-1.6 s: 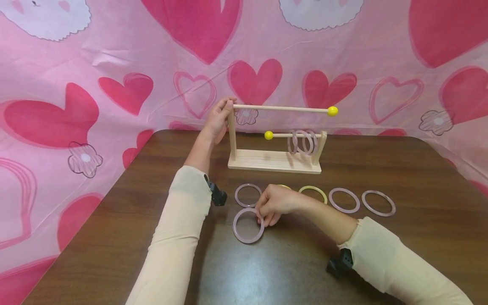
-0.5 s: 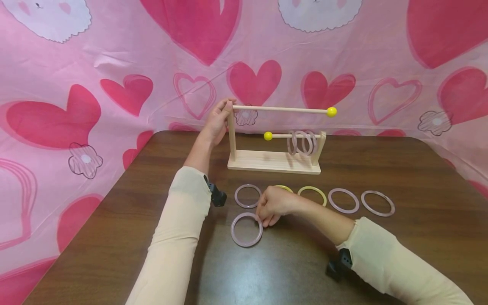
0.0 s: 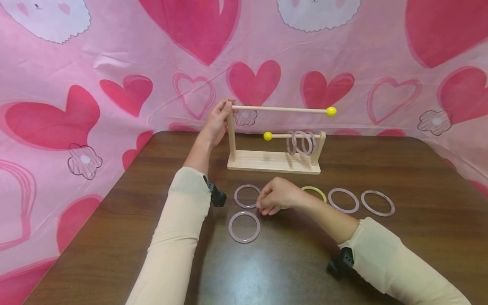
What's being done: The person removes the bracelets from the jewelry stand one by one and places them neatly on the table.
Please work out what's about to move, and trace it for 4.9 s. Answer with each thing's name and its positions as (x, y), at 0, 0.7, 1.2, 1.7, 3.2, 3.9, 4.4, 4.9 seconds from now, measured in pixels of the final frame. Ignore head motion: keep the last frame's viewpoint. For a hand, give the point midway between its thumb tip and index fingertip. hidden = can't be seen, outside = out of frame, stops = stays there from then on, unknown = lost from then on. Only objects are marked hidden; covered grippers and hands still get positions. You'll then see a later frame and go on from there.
right hand: (259, 207) (265, 186) (272, 177) (282, 165) (294, 146) stops

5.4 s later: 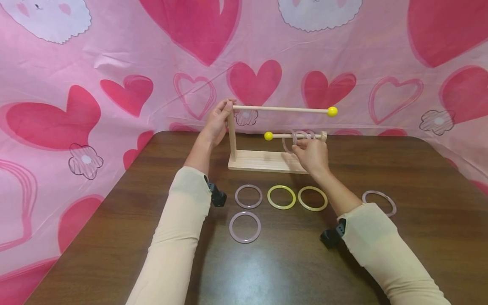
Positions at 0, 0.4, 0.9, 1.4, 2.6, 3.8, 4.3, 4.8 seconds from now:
translucent mauve bangle bracelet: (289, 141) (288, 142) (285, 142) (282, 141) (277, 141) (269, 141) (268, 144) (270, 152)
right hand: (295, 144) (293, 143) (290, 143) (287, 142) (283, 142) (279, 142) (279, 147) (281, 154)

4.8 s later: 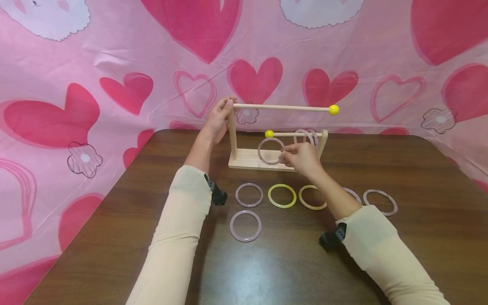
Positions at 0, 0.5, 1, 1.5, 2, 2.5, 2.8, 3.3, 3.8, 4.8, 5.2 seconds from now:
translucent mauve bangle bracelet: (271, 151) (272, 158) (271, 166) (273, 175) (275, 185) (278, 197) (282, 204) (283, 216) (287, 226) stops
right hand: (282, 153) (284, 159) (283, 168) (285, 175) (287, 184) (291, 195) (294, 201) (295, 211) (298, 219) (290, 188) (299, 160)

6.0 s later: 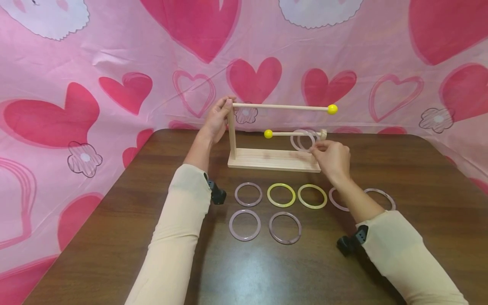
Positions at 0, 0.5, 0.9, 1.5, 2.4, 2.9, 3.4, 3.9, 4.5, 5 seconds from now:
pale pink bangle bracelet: (302, 141) (300, 140) (297, 140) (295, 140) (292, 139) (291, 138) (287, 138) (284, 138) (280, 138) (279, 138)
right hand: (314, 145) (311, 142) (308, 142) (305, 143) (301, 141) (299, 140) (296, 140) (293, 141) (290, 141) (287, 140)

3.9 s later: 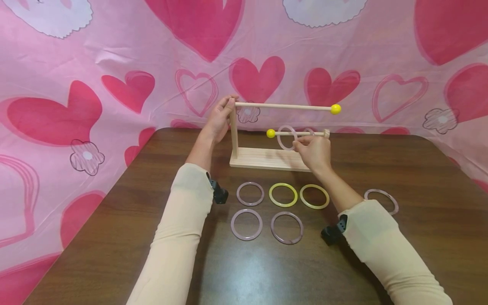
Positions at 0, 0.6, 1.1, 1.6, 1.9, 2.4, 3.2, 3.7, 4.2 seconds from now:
pale pink bangle bracelet: (287, 138) (283, 138) (281, 138) (279, 137) (276, 137) (273, 139) (274, 145) (278, 149) (282, 151)
right hand: (296, 140) (292, 141) (290, 140) (287, 139) (285, 140) (283, 142) (286, 147) (291, 150) (294, 153)

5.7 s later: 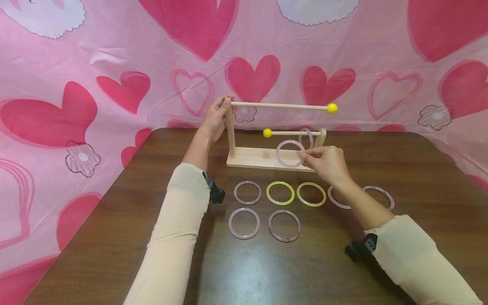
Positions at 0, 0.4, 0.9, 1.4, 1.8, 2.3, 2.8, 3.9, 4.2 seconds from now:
pale pink bangle bracelet: (291, 153) (292, 158) (296, 166) (303, 179) (312, 191) (318, 205) (324, 225) stops
right hand: (302, 155) (306, 158) (311, 166) (318, 175) (326, 186) (333, 199) (337, 215) (332, 211) (322, 181)

